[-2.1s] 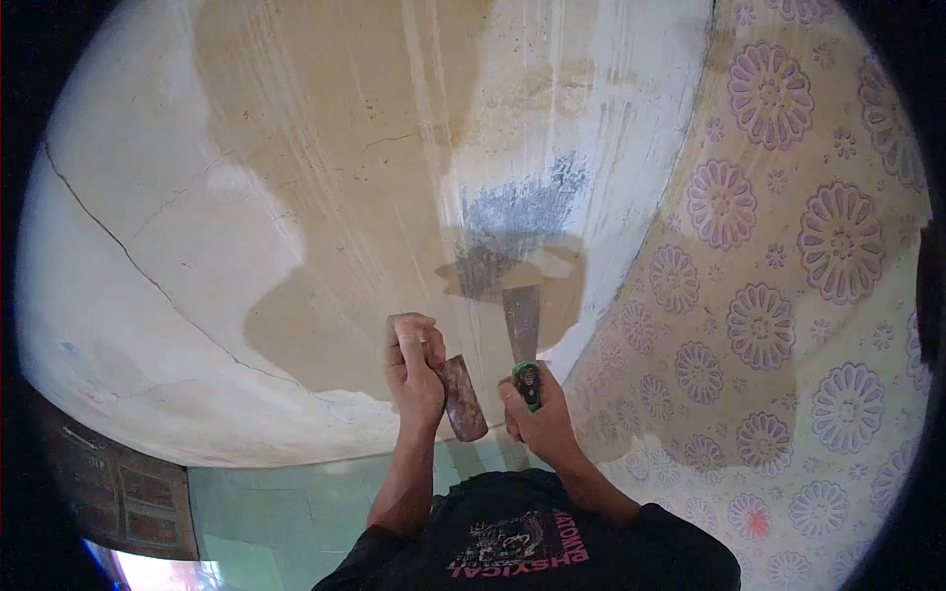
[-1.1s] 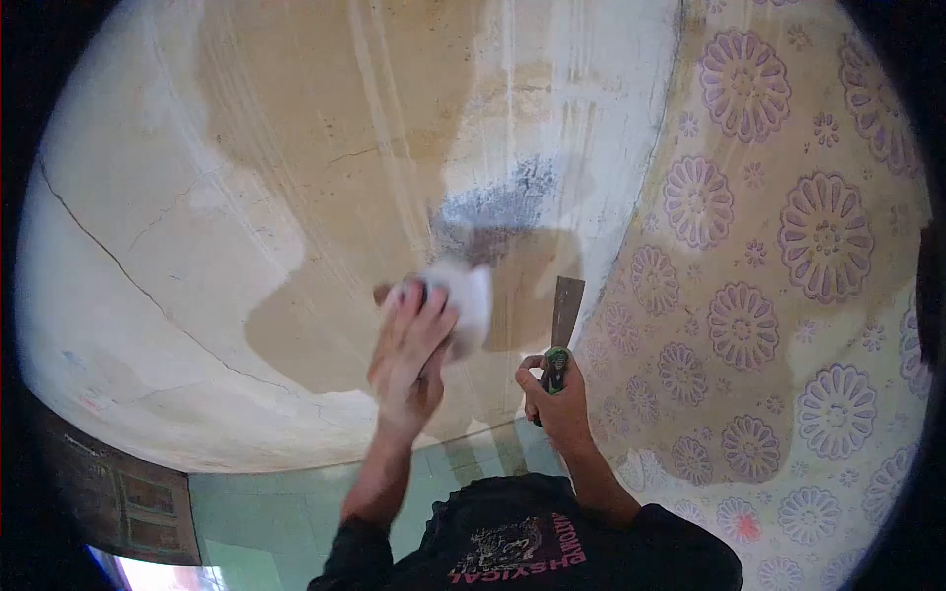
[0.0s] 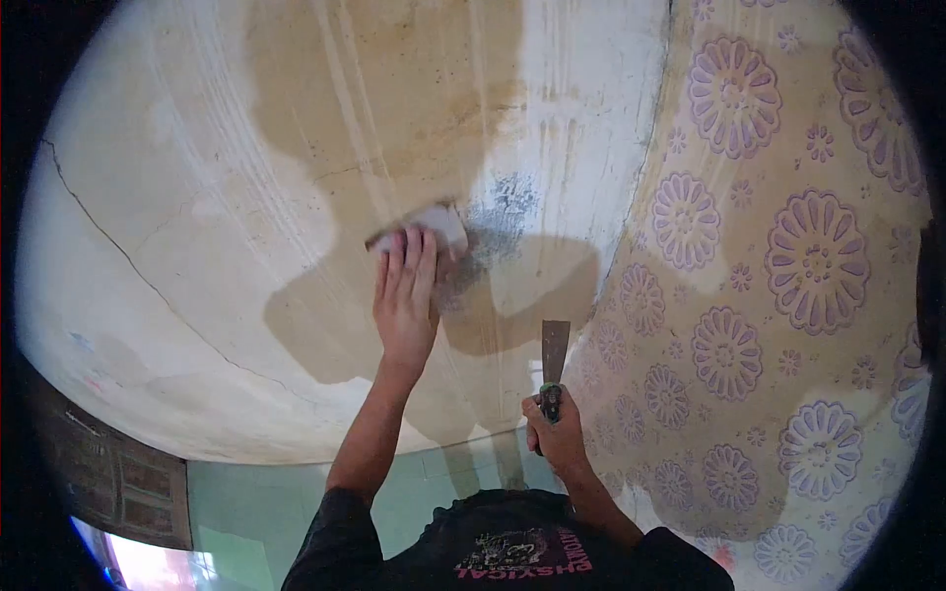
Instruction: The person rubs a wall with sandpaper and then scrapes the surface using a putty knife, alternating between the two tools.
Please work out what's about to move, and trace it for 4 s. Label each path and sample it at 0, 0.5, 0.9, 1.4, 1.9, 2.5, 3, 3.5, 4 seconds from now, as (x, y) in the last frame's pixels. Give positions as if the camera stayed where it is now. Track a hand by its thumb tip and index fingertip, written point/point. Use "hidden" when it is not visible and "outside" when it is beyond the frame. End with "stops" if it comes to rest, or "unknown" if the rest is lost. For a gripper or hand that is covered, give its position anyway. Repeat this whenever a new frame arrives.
putty knife with green and black handle: (553, 380) (538, 403) (465, 367) (444, 339) (434, 335) (439, 352) (435, 330) (450, 359) (452, 363)
folded reddish-brown sandpaper: (423, 233) (462, 366) (440, 370) (471, 321) (467, 320) (464, 332) (469, 313) (479, 346) (478, 352)
left hand: (425, 282)/(435, 239) (452, 393)/(457, 365) (428, 370)/(449, 349) (427, 314)/(445, 332) (424, 306)/(437, 327) (431, 332)/(444, 349) (420, 313)/(438, 333) (438, 340)/(453, 353) (440, 345)/(453, 362)
right hand: (527, 402)/(536, 406) (541, 409)/(531, 408) (468, 373)/(477, 324) (437, 346)/(438, 303) (433, 338)/(430, 295) (438, 349)/(439, 313) (432, 330)/(430, 294) (446, 355)/(443, 326) (449, 363)/(443, 336)

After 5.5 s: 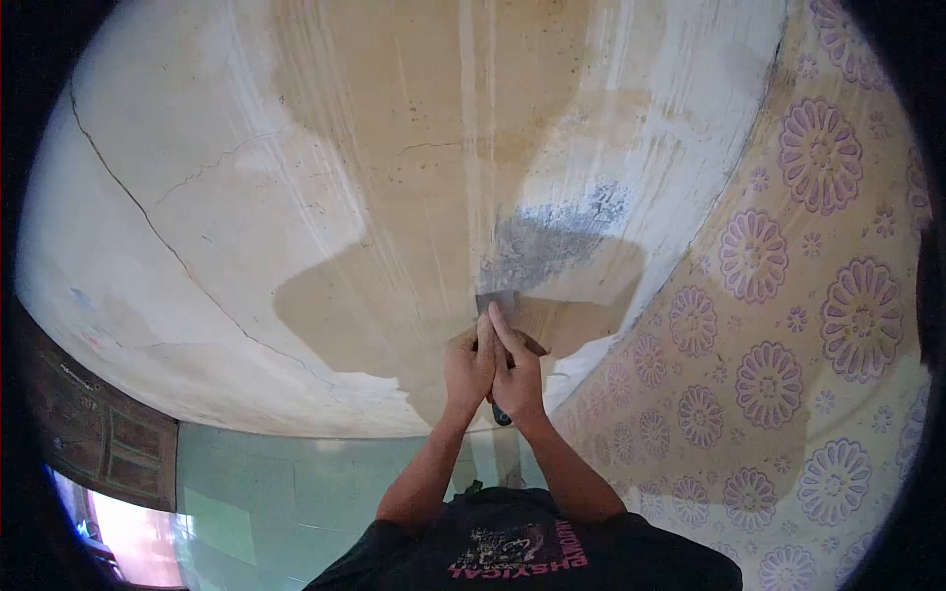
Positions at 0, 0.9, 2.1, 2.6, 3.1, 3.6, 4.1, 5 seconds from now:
putty knife with green and black handle: (498, 350) (500, 334) (495, 342) (498, 342) (522, 324) (513, 269) (517, 315) (512, 322)
folded reddish-brown sandpaper: (531, 344) (539, 328) (539, 343) (533, 336) (560, 316) (571, 271) (566, 319) (559, 314)
left hand: (486, 314)/(491, 337) (490, 300)/(495, 322) (487, 300)/(490, 328) (487, 307)/(488, 330) (506, 308)/(517, 323) (494, 248)/(506, 259) (504, 288)/(513, 297) (498, 291)/(506, 308)
right hand: (493, 342)/(492, 308) (496, 325)/(493, 290) (492, 328)/(494, 290) (493, 331)/(493, 299) (520, 308)/(514, 269) (512, 258)/(504, 211) (514, 295)/(510, 252) (509, 304)/(502, 264)

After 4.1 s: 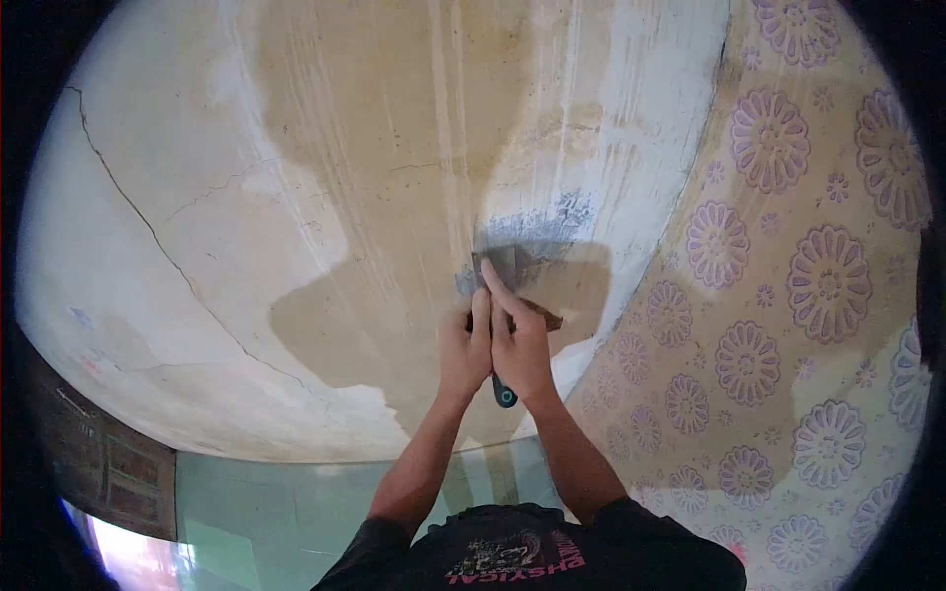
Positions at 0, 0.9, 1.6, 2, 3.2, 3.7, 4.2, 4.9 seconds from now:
putty knife with green and black handle: (498, 316) (494, 323) (472, 304) (477, 327) (474, 310) (477, 322) (478, 300) (483, 328)
folded reddish-brown sandpaper: (544, 318) (538, 314) (519, 304) (520, 328) (516, 311) (520, 320) (523, 300) (524, 326)
left hand: (484, 292)/(494, 302) (479, 296)/(489, 313) (458, 279)/(466, 301) (463, 294)/(474, 314) (462, 284)/(468, 301) (464, 283)/(475, 296) (467, 268)/(472, 292) (469, 288)/(476, 306)
right hand: (494, 296)/(487, 259) (490, 306)/(481, 270) (469, 293)/(462, 253) (471, 308)/(465, 273) (472, 300)/(469, 264) (472, 299)/(471, 263) (475, 284)/(472, 248) (479, 310)/(476, 277)

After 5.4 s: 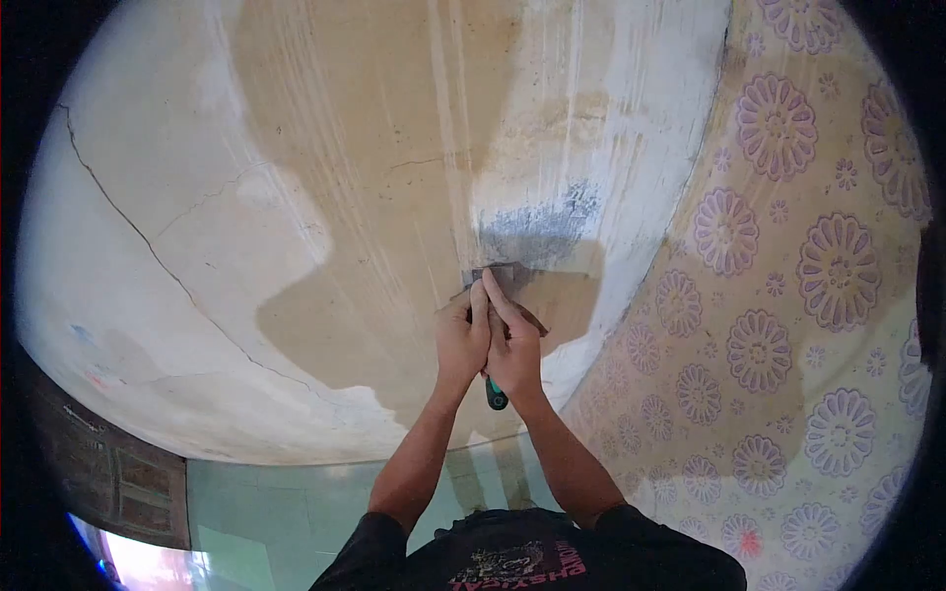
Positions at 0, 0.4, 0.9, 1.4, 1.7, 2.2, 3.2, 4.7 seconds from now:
putty knife with green and black handle: (494, 329) (496, 357) (496, 308) (497, 314) (497, 319) (497, 298) (497, 319) (493, 345)
folded reddish-brown sandpaper: (534, 324) (527, 337) (535, 308) (537, 326) (539, 330) (542, 311) (539, 332) (528, 353)
left hand: (481, 288)/(486, 306) (485, 321)/(488, 343) (484, 289)/(490, 304) (485, 285)/(496, 299) (486, 287)/(496, 304) (481, 274)/(494, 294) (479, 287)/(497, 307) (471, 302)/(486, 318)
right hand: (489, 314)/(485, 278) (495, 364)/(518, 320) (491, 330)/(518, 282) (494, 333)/(517, 286) (494, 337)/(519, 291) (491, 332)/(510, 286) (496, 343)/(514, 294) (491, 359)/(510, 320)

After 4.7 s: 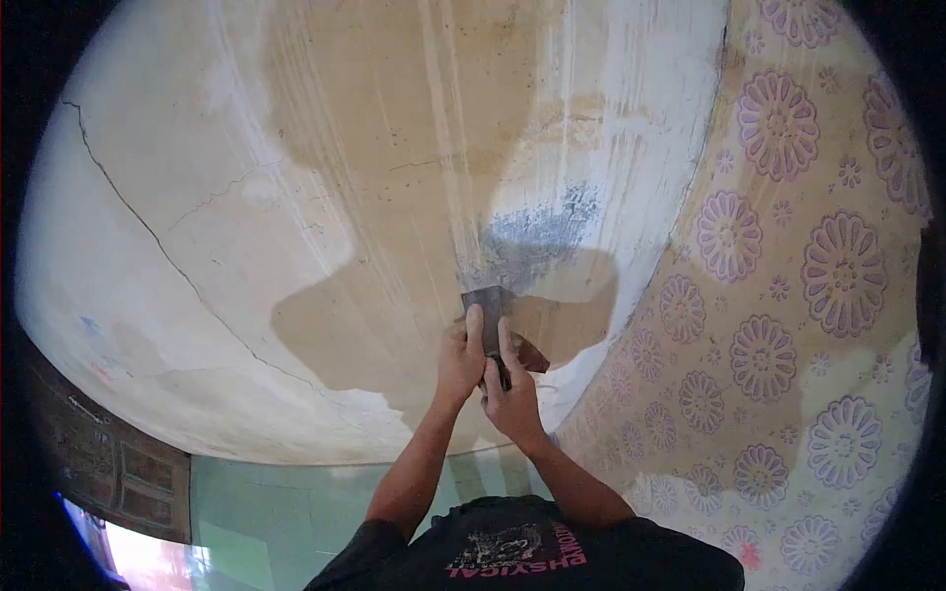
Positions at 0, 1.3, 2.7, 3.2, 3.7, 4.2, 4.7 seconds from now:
putty knife with green and black handle: (492, 347) (488, 348) (483, 333) (496, 369) (516, 508) (548, 486) (529, 507)
folded reddish-brown sandpaper: (528, 356) (519, 353) (522, 343) (535, 376) (472, 488) (501, 510) (506, 530)
left hand: (471, 305)/(487, 321) (471, 310)/(484, 338) (469, 302)/(480, 324) (482, 333)/(488, 351) (465, 471)/(476, 487) (482, 465)/(481, 457) (495, 473)/(493, 479)
right hand: (490, 362)/(509, 323) (483, 362)/(500, 324) (483, 357)/(503, 317) (491, 385)/(511, 343) (528, 526)/(520, 501) (549, 495)/(546, 493) (529, 516)/(526, 503)

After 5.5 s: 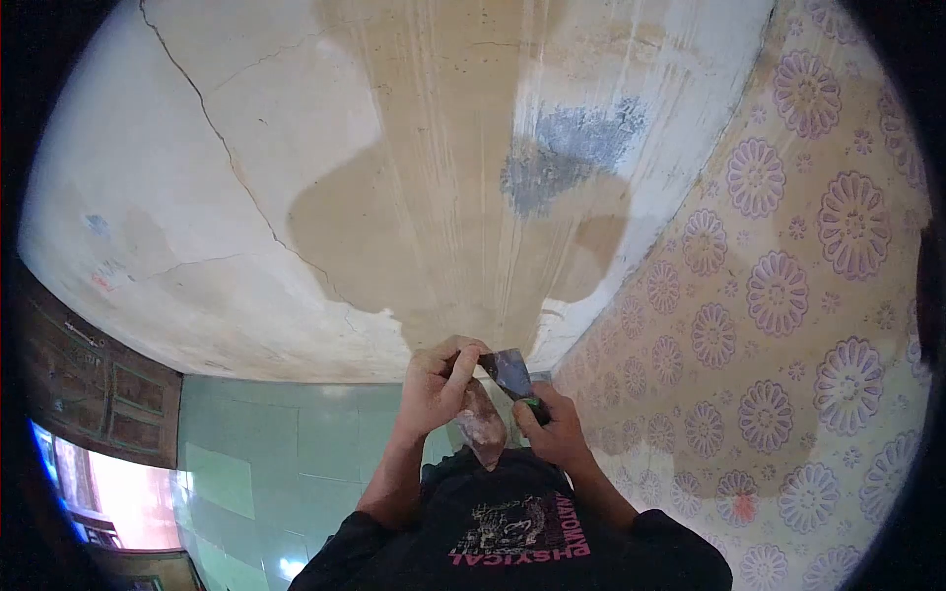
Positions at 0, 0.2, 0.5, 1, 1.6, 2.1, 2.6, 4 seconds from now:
putty knife with green and black handle: (522, 392) (520, 387) (512, 379) (517, 368) (499, 354) (481, 350) (503, 358) (520, 281)
folded reddish-brown sandpaper: (480, 424) (480, 415) (482, 403) (490, 382) (475, 386) (457, 386) (461, 388) (482, 340)
left hand: (476, 350)/(484, 356) (482, 348)/(486, 355) (476, 335)/(474, 340) (477, 313)/(477, 320) (476, 307)/(486, 320) (442, 303)/(456, 327) (444, 319)/(445, 313) (518, 260)/(520, 275)
right hand: (517, 406)/(518, 396) (516, 402)/(517, 389) (510, 396)/(508, 379) (517, 386)/(515, 370) (499, 389)/(511, 352) (489, 393)/(494, 366) (467, 388)/(480, 386) (518, 303)/(542, 262)

